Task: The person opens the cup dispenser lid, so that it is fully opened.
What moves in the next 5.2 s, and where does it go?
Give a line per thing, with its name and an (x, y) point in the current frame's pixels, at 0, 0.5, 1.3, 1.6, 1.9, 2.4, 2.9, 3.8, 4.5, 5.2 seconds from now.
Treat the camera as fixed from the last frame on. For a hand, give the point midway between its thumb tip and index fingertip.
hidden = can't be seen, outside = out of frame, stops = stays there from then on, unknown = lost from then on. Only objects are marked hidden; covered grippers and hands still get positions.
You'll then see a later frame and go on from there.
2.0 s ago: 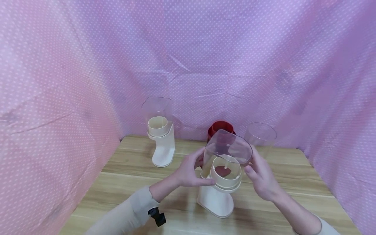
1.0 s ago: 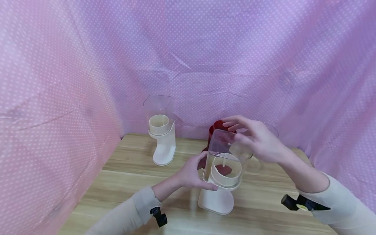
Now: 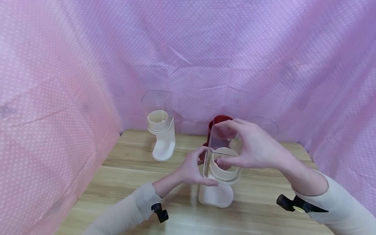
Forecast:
clear squarish dispenser lid: (227, 149) (227, 148) (231, 151) (231, 152) (232, 152) (231, 151) (232, 150) (234, 150) (235, 151) (245, 142)
left hand: (216, 169) (215, 168) (218, 158) (218, 159) (218, 159) (217, 158) (215, 160) (218, 160) (218, 161) (219, 165)
right hand: (216, 145) (218, 141) (232, 146) (232, 146) (232, 147) (231, 150) (231, 148) (235, 149) (234, 149) (249, 135)

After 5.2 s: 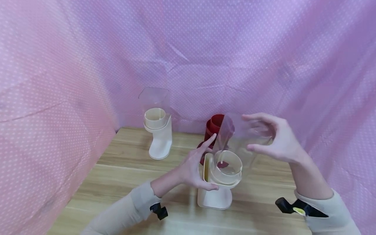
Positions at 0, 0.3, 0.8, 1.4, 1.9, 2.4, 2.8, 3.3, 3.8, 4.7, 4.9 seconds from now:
cream cup dispenser base: (220, 182) (220, 183) (220, 184) (220, 185) (220, 186) (220, 186) (220, 186) (220, 187) (218, 189) (210, 185) (207, 183)
clear squarish dispenser lid: (242, 142) (266, 130) (308, 119) (321, 123) (305, 138) (289, 149) (281, 152) (274, 153) (272, 152) stops
left hand: (216, 164) (218, 168) (219, 170) (219, 171) (220, 173) (219, 173) (219, 173) (218, 173) (226, 172) (219, 166) (215, 162)
right hand: (247, 134) (278, 117) (316, 101) (328, 106) (310, 123) (293, 136) (284, 140) (278, 141) (282, 140) (277, 139) (277, 139)

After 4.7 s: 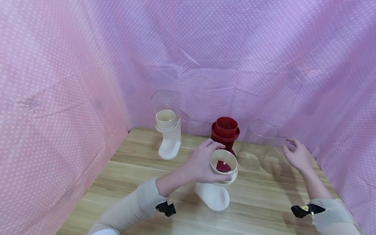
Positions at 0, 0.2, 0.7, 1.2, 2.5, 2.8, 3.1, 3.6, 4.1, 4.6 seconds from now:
cream cup dispenser base: (218, 181) (216, 179) (215, 177) (213, 176) (193, 137) (194, 134) (193, 133) (193, 136) stops
left hand: (227, 164) (223, 160) (223, 160) (220, 157) (197, 122) (197, 118) (197, 117) (199, 115) (165, 98) (147, 104)
right hand: (286, 142) (286, 142) (286, 142) (286, 143) (285, 143) (285, 143) (285, 143) (289, 136) (248, 108) (184, 104)

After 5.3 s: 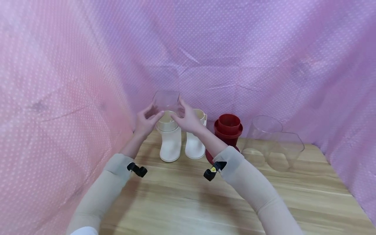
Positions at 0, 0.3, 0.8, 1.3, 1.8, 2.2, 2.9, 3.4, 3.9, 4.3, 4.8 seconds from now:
cream cup dispenser base: (170, 136) (169, 145) (198, 157) (226, 172) stops
clear squarish dispenser lid: (167, 108) (169, 111) (202, 121) (234, 141) (236, 144) (234, 144) stops
left hand: (156, 106) (158, 108) (187, 127) (220, 145) (223, 148) (218, 146) (221, 153) (219, 158) (220, 161) (222, 163) (221, 159)
right hand: (173, 105) (177, 107) (215, 123) (251, 143) (252, 148) (251, 144) (240, 133) (245, 132) (247, 132) (247, 131) (254, 131)

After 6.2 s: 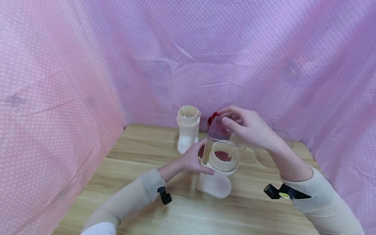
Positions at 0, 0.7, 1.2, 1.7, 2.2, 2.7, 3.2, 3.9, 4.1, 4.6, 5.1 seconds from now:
clear squarish dispenser lid: (226, 140) (228, 141) (230, 141) (228, 140) (228, 139) (230, 141) (230, 142) (233, 141) (246, 134) (288, 116) (310, 117)
left hand: (215, 159) (218, 157) (218, 158) (216, 158) (217, 159) (217, 160) (217, 161) (217, 163) (217, 163) (218, 159) (227, 158)
right hand: (219, 118) (211, 136) (214, 137) (212, 131) (216, 135) (218, 136) (217, 133) (223, 135) (237, 124) (290, 93) (316, 93)

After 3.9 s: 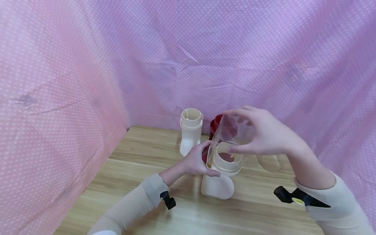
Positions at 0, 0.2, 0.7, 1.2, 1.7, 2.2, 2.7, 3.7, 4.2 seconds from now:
cream cup dispenser base: (223, 171) (222, 171) (222, 172) (222, 171) (218, 174) (214, 176) (212, 175) (207, 168) (204, 168)
clear squarish dispenser lid: (234, 138) (247, 131) (287, 116) (309, 118) (313, 122) (318, 128) (320, 134) (305, 154) (301, 157)
left hand: (218, 162) (218, 161) (219, 157) (228, 156) (226, 157) (221, 158) (222, 157) (215, 152) (210, 150)
right hand: (225, 132) (238, 122) (289, 94) (314, 95) (323, 99) (328, 106) (330, 115) (310, 136) (305, 139)

